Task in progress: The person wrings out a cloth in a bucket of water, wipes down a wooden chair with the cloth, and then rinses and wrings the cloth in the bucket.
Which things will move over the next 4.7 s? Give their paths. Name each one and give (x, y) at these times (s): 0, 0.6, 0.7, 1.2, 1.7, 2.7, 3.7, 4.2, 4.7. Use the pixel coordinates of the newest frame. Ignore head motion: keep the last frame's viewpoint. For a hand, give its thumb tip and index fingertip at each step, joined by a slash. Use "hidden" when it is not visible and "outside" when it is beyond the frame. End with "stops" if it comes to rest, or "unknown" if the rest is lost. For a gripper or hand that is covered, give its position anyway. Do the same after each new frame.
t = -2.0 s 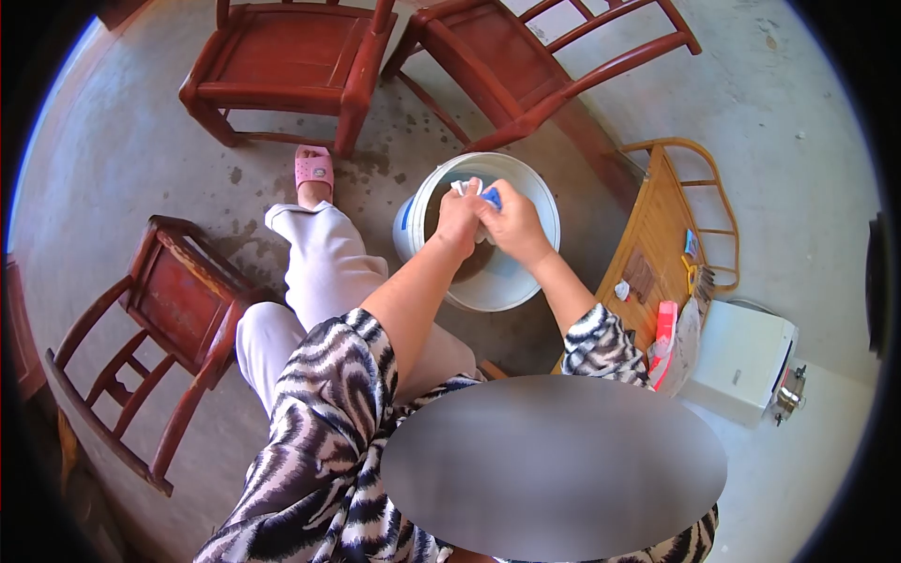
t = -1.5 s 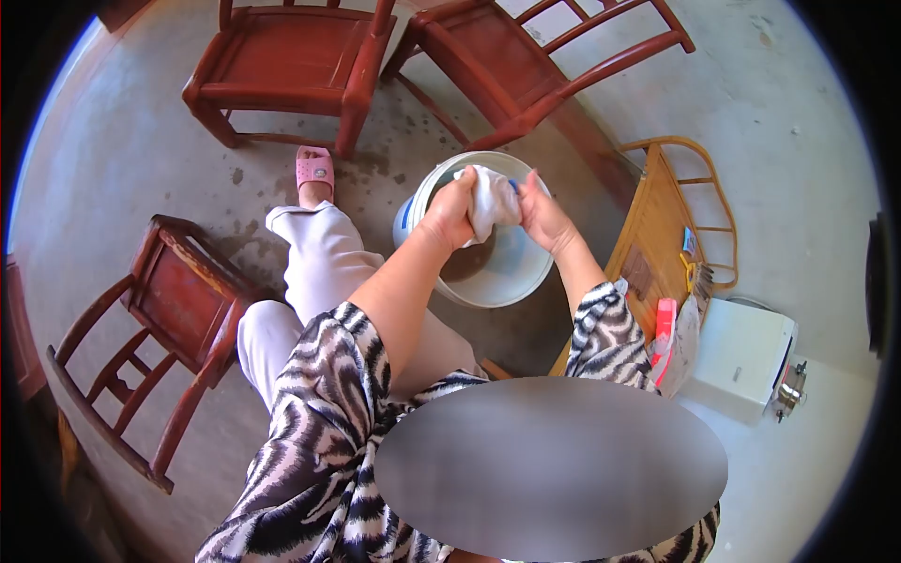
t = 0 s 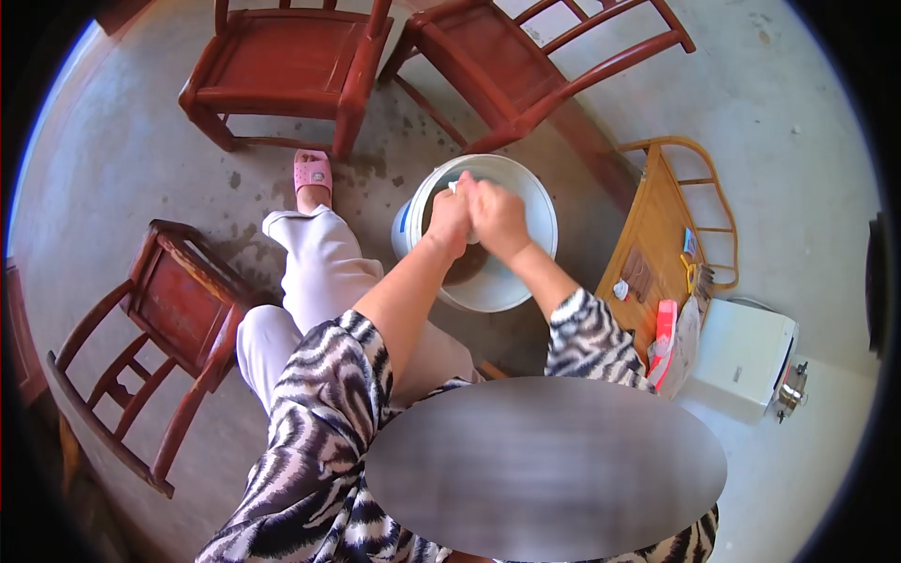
white cloth with blue patch: (466, 208) (497, 204) (493, 205) (475, 206) (495, 213) (514, 224) (468, 246) (487, 247) (500, 218)
left hand: (470, 170)/(483, 191) (490, 187)/(493, 190) (485, 185)/(488, 189) (476, 172)/(491, 187) (485, 179)/(499, 197) (490, 226)/(497, 206) (471, 185)/(486, 193) (480, 192)/(493, 211) (482, 182)/(488, 192)
right hand: (469, 188)/(478, 202) (526, 166)/(516, 182) (521, 168)/(510, 184) (483, 171)/(488, 186) (525, 156)/(511, 176) (539, 200)/(529, 190) (463, 206)/(474, 221) (490, 192)/(497, 206) (523, 196)/(517, 195)

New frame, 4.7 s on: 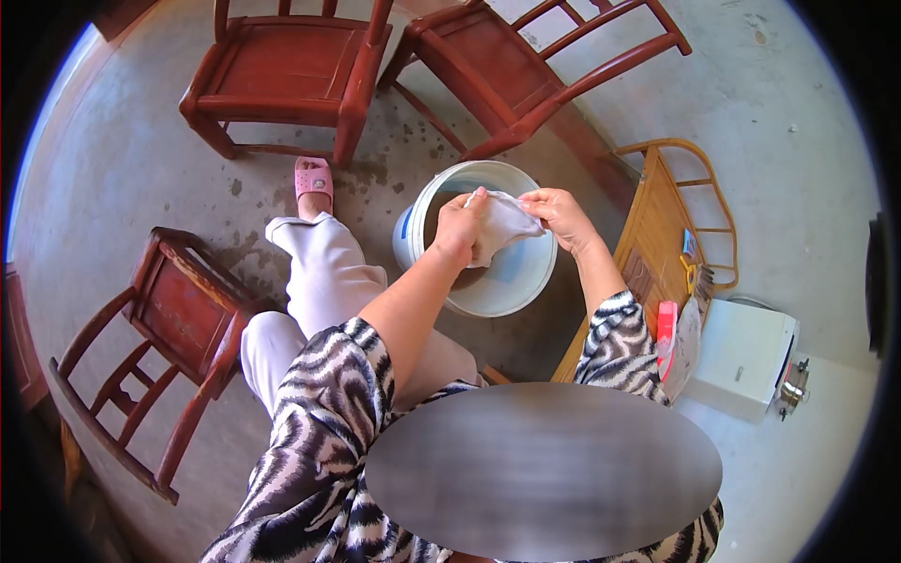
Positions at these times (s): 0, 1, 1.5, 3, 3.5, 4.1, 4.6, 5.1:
white cloth with blue patch: (501, 224) (478, 254) (507, 214) (506, 212) (477, 232) (497, 224) (503, 220) (519, 212)
left hand: (483, 188)/(489, 198) (479, 194)/(491, 199) (487, 190)/(494, 195) (477, 185)/(490, 191) (465, 181)/(484, 189) (500, 192)/(511, 207) (483, 184)/(498, 200) (523, 218)/(517, 226)
right hand: (524, 202)/(517, 201) (475, 193)/(483, 205) (531, 195)/(527, 196) (537, 174)/(525, 183) (472, 200)/(481, 209) (529, 183)/(515, 171) (543, 225)/(530, 203) (552, 185)/(543, 196)

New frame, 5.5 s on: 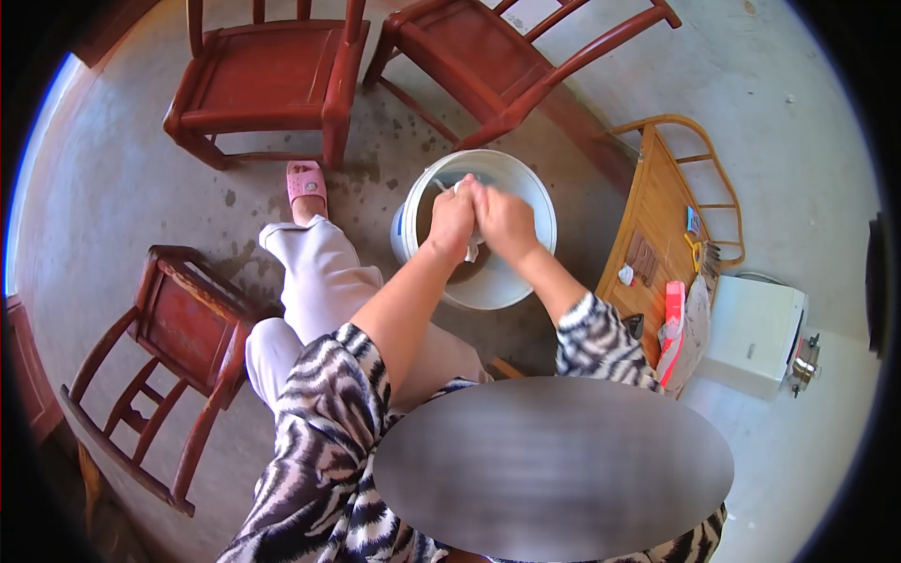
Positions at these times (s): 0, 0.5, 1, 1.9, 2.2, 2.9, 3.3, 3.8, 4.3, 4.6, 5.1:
white cloth with blue patch: (469, 225) (481, 212) (467, 206) (477, 224) (484, 225) (464, 218) (460, 223) (455, 230) (451, 224) (455, 221) (447, 217)
left hand: (466, 175)/(482, 194) (490, 208)/(485, 218) (483, 205)/(469, 202) (456, 192)/(470, 207) (469, 192)/(484, 209) (451, 189)/(473, 193) (455, 189)/(472, 192) (459, 192)/(463, 210) (442, 191)/(453, 203) (437, 187)/(453, 193) (438, 191)/(447, 193)
right hand: (472, 193)/(482, 205) (494, 194)/(495, 209) (464, 213)/(451, 209) (495, 247)/(488, 233) (499, 214)/(497, 216) (470, 191)/(458, 198) (456, 189)/(467, 177) (473, 225)/(474, 224) (480, 209)/(476, 212) (522, 182)/(480, 178) (457, 260)/(458, 224)

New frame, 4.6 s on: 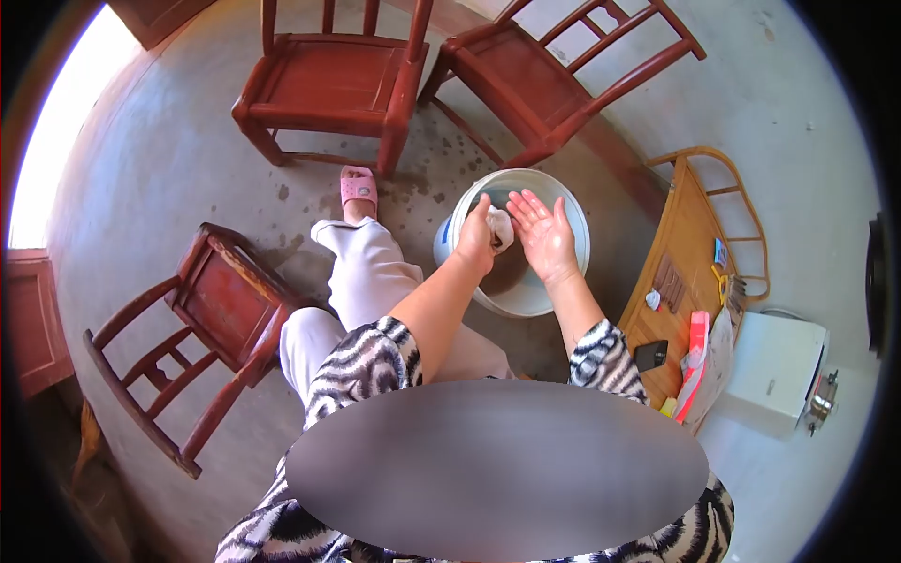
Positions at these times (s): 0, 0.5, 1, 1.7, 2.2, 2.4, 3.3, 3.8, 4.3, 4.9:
white cloth with blue patch: (498, 229) (493, 223) (497, 224) (501, 225) (491, 198) (379, 159) (176, 308) (198, 329) (225, 329) (248, 326)
left hand: (485, 197)/(498, 204) (485, 201)/(493, 203) (522, 213)/(529, 216) (495, 216)/(501, 217) (476, 174)/(490, 170) (358, 143)/(376, 131) (166, 384)/(174, 376) (176, 321)/(180, 314) (198, 319)/(207, 312) (221, 315)/(231, 305)
right hand: (560, 197)/(524, 192) (500, 260)/(503, 228) (530, 210)/(520, 210) (540, 255)/(541, 250) (648, 341)/(653, 355) (655, 348)/(649, 369) (651, 351)/(650, 359) (610, 294)/(612, 291) (659, 194)/(598, 159) unknown

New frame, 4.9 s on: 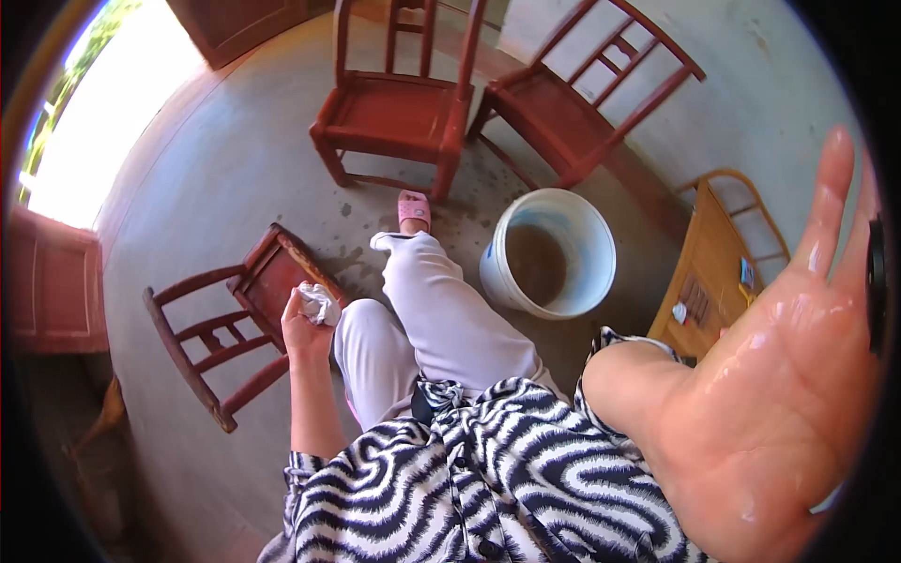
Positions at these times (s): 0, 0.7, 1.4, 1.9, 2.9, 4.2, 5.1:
white cloth with blue patch: (318, 303) (327, 293) (350, 280) (345, 282) (314, 304) (305, 367) (271, 365)
left hand: (295, 290)/(306, 283) (305, 278)/(317, 273) (331, 262)/(341, 258) (324, 265)/(336, 262) (280, 331)/(284, 322) (279, 371)/(296, 360) (245, 374)/(247, 370)

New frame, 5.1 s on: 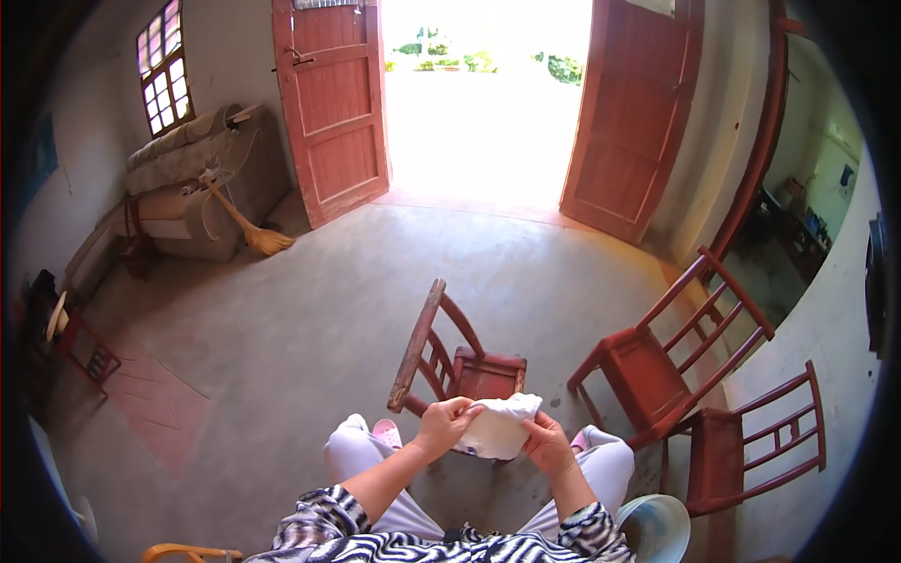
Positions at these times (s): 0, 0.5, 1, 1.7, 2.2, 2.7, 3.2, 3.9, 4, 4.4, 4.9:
white cloth with blue patch: (497, 426) (488, 435) (471, 457) (428, 352) (424, 306) (416, 364) (432, 291) (432, 379) stops
left hand: (480, 410)/(476, 409) (465, 407)/(464, 404) (476, 412)/(474, 407) (391, 362)/(414, 368) (407, 367)/(423, 367) (400, 371)/(419, 370) (406, 371)/(422, 380) (253, 357)/(286, 307) (251, 379)/(279, 327) (209, 426)/(220, 368) (191, 484)/(178, 423)
right hand: (529, 420)/(519, 409) (524, 420)/(527, 402) (481, 446)/(473, 443) (419, 374)/(425, 367) (413, 321)/(417, 316) (408, 378)/(403, 373) (424, 298)/(425, 297) (419, 399)/(415, 397) (420, 399)/(417, 397) (424, 394)/(419, 389) (417, 399)/(416, 394)

